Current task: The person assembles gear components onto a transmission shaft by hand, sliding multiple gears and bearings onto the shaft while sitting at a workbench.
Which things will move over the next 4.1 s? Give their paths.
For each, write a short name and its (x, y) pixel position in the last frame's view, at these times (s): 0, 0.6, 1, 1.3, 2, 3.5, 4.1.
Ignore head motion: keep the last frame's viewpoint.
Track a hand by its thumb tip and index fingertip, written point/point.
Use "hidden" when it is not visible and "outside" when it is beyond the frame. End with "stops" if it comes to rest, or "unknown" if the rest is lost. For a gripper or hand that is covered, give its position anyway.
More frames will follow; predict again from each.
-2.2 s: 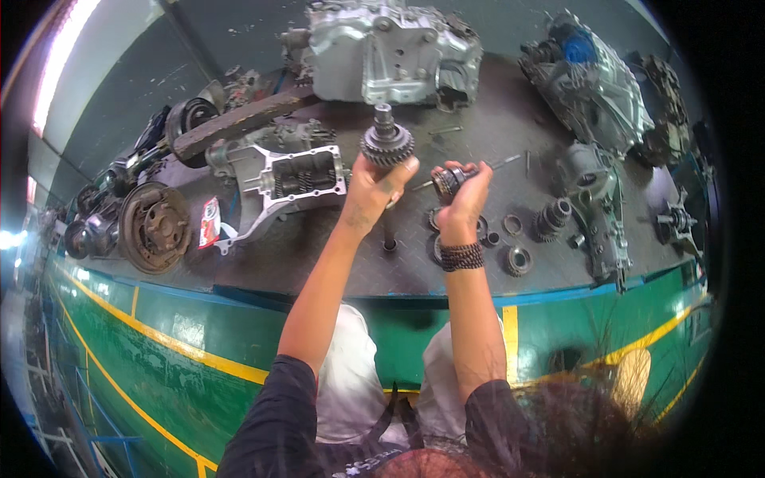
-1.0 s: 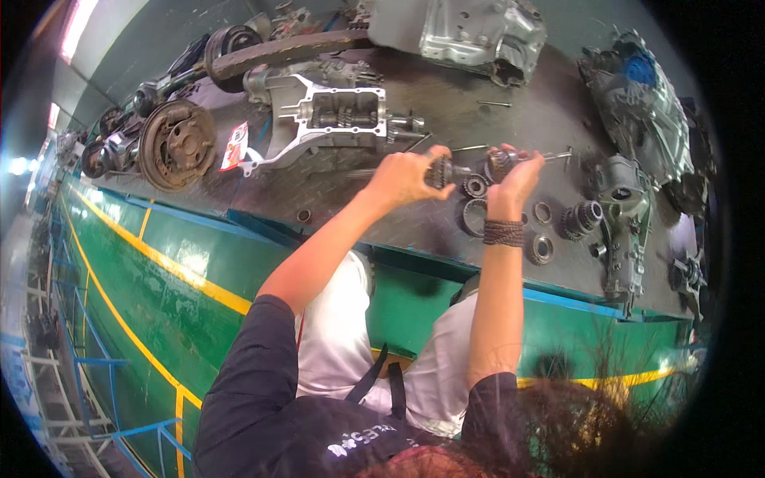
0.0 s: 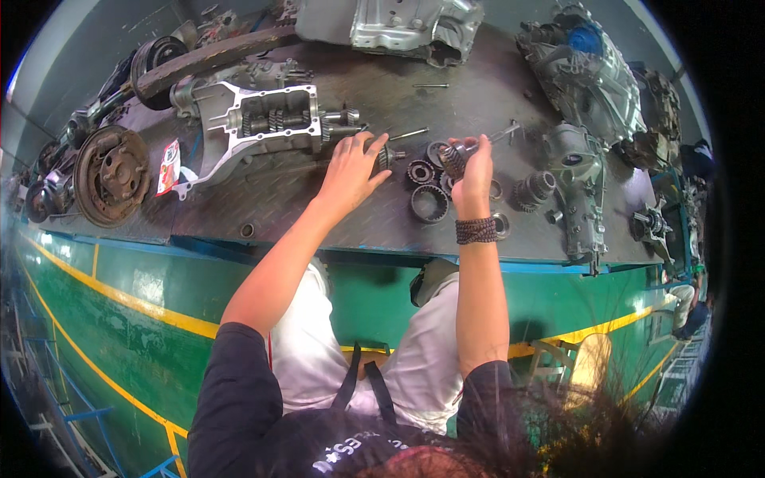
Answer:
short input shaft with gear and bearing: (455, 158) (387, 186) (352, 174) (347, 188) (331, 203) stops
long silver bolt: (409, 134) (409, 134) (409, 134) (399, 136) (419, 126) (388, 176) (404, 155)
left hand: (388, 168)/(386, 130) (373, 133)/(384, 130) (354, 143)/(349, 141) (321, 152)/(323, 155) (282, 182)/(286, 175) (287, 200)/(301, 197) (286, 199)/(302, 197)
right hand: (483, 134)/(465, 136) (379, 149)/(370, 166) (401, 143)/(395, 142) (416, 139)/(405, 124) (420, 122)/(428, 118) (398, 201)/(397, 213) (407, 192)/(406, 198)

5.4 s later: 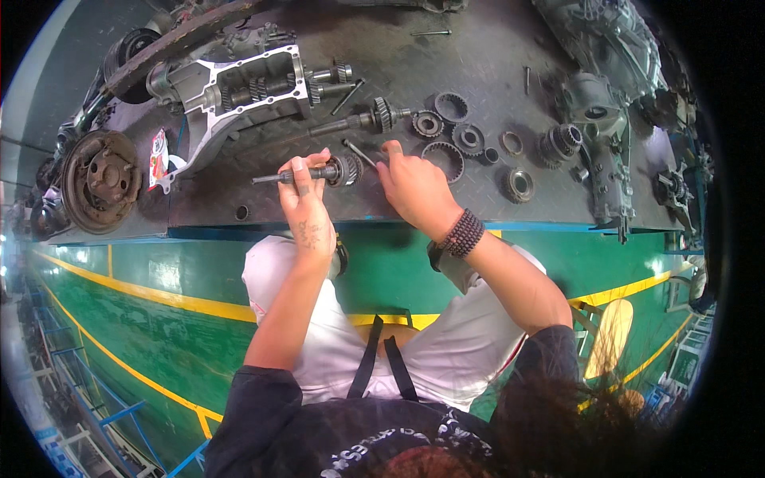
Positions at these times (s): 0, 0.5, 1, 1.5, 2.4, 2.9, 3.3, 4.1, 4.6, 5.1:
short input shaft with gear and bearing: (337, 171) (328, 199) (325, 215) (330, 220) (331, 206) (334, 200) (333, 198) (331, 197) (335, 195) (335, 202)
long silver bolt: (361, 154) (384, 148) stops
left hand: (295, 159)/(310, 156) (270, 158)/(294, 152) (241, 173)/(276, 161) (253, 184)/(288, 167) (260, 159)/(294, 157) (268, 152)/(297, 156) (267, 153)/(298, 154) (263, 158)/(294, 156) (260, 158)/(295, 155) (257, 168)/(291, 164)
right hand: (385, 163)/(394, 151) (356, 221)/(356, 182) (345, 221)/(340, 190) (352, 215)/(333, 192) (346, 205)/(327, 173) (350, 210)/(328, 172) (345, 210)/(328, 171) (349, 212)/(328, 168) (353, 212)/(331, 166) (349, 219)/(332, 167)

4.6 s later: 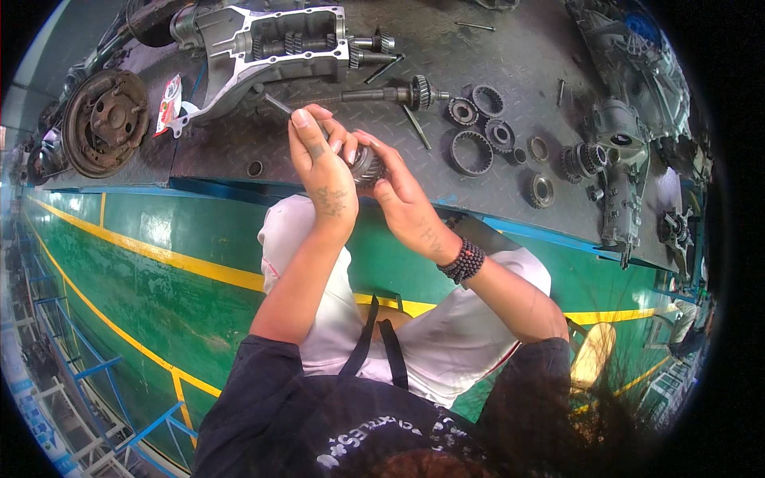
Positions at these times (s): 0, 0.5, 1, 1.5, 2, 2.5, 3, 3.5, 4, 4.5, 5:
short input shaft with gear and bearing: (363, 164) (362, 171) (357, 172) (352, 174) (363, 168) (340, 163) (332, 162) (352, 135) (343, 150) (329, 151) (316, 150)
long silver bolt: (416, 127) (416, 127) (416, 127) (416, 127) (416, 127) (416, 127) (416, 127) (416, 127) (397, 123) (406, 123) (394, 128)
brass synchronizer ring: hidden hidden hidden hidden hidden hidden hidden (372, 147) (365, 152) (352, 154) (341, 153)
left hand: (292, 110)/(328, 115) (286, 120)/(322, 123) (276, 130)/(314, 133) (272, 134)/(308, 136) (276, 126)/(309, 130) (272, 122)/(302, 123) (273, 114)/(297, 120) (292, 75)/(318, 87) (271, 109)/(296, 115) (262, 120)/(273, 112) (267, 126)/(276, 120)
right hand: (377, 185)/(362, 134) (372, 192)/(363, 135) (363, 195)/(358, 142) (357, 194)/(353, 143) (361, 190)/(357, 139) (339, 179)/(343, 135) (333, 177)/(333, 137) (428, 134)/(437, 117) (420, 136)/(423, 124) (418, 122)/(422, 117) (404, 141)/(402, 131)

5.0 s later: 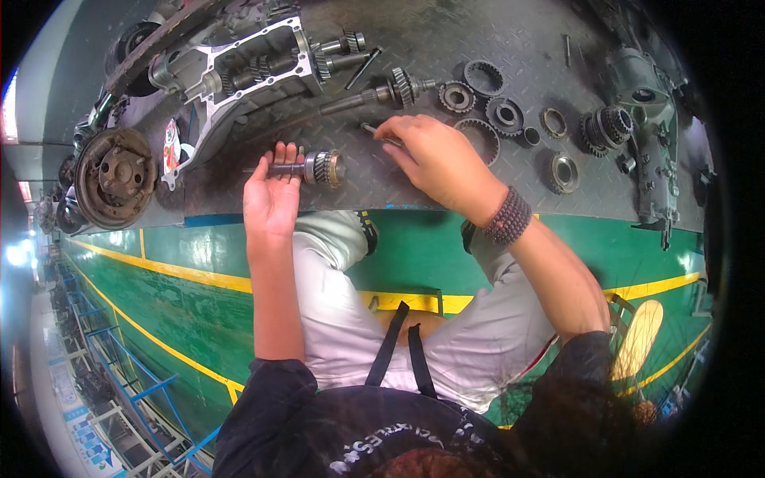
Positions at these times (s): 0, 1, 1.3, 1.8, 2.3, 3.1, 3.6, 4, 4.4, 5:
short input shaft with gear and bearing: (316, 167) (309, 145) (314, 162) (338, 169) (330, 163) (331, 163) (429, 92) (531, 64) (516, 63) (533, 52)
long silver bolt: (380, 134) (384, 142) (381, 141) (407, 74) (386, 140) (399, 139) stops
brass synchronizer ring: (336, 168) (315, 142) (321, 164) (358, 173) (355, 166) (360, 171) (360, 171) (362, 164) (361, 147) (401, 154)
left hand: (260, 154)/(269, 146) (269, 150)/(279, 141) (274, 150)/(285, 141) (264, 146)/(276, 136) (259, 142)/(266, 134) (255, 141)/(266, 130) (362, 142)/(339, 104) (378, 180)/(361, 133) (376, 152)/(354, 118) (384, 129)/(386, 119)
right hand: (394, 146)/(391, 135) (418, 158)/(409, 141) (419, 155)/(407, 139) (432, 110)/(409, 106) (426, 149)/(419, 138) (395, 145)/(393, 113) (418, 106)/(431, 61) (513, 61)/(543, 52) (506, 66)/(529, 50) (408, 177)/(389, 132)

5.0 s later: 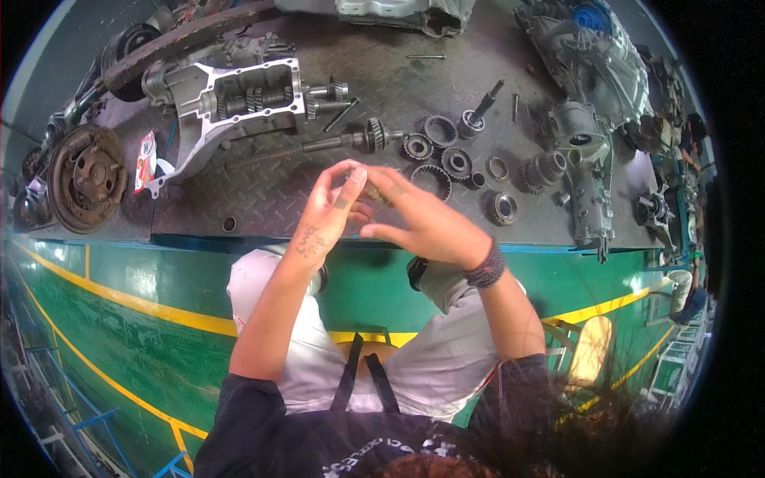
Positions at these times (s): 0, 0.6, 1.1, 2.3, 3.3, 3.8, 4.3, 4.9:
long transmission shaft with gear: (374, 135) (366, 137) (366, 133) (336, 95) (318, 88) (300, 84) (280, 82) (280, 82)
brass synchronizer ring: (373, 190) (422, 161) (426, 150) (346, 65) (311, 53) (469, 19) (394, 136) (389, 137)
left hand: (360, 169)/(357, 162) (383, 153)/(368, 112) (379, 150)/(369, 114) (397, 103)/(326, 49) (354, 102)/(336, 77) (343, 97)/(332, 92) (328, 90)/(318, 99) (319, 83)/(325, 78)
right hand: (378, 209)/(366, 171) (427, 148)/(411, 141) (440, 132)/(420, 125) (343, 97)/(336, 39) (321, 84)/(310, 31) (445, 43)/(479, 9) (392, 143)/(402, 114) (495, 161)/(500, 144)

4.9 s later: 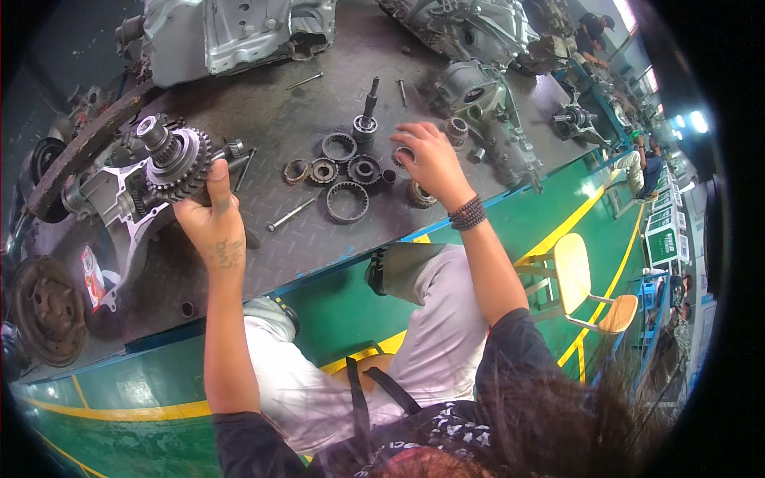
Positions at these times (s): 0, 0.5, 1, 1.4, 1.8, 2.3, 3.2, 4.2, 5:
long transmission shaft with gear: (179, 165) (187, 160) (223, 141) (219, 140) (222, 140) (226, 140) (187, 157) stops
brass synchronizer ring: (403, 155) (405, 149) (406, 97) (164, 126) (180, 140) (157, 77) (434, 144) (451, 131) (451, 131)
left hand: (212, 154)/(217, 144) (218, 154)/(218, 151) (253, 144)/(240, 145) (252, 143)/(237, 144) (254, 142)/(239, 141) (256, 147)/(243, 140) (219, 151)/(232, 154) (223, 151)/(234, 168) (219, 153)/(231, 161)
right hand: (402, 151)/(401, 133) (401, 160)/(400, 131) (419, 102)/(408, 54) (199, 137)/(142, 32) (207, 153)/(151, 69) (180, 94)/(171, 5) (426, 139)/(431, 117) (474, 144)/(473, 141) (483, 118)/(480, 108)

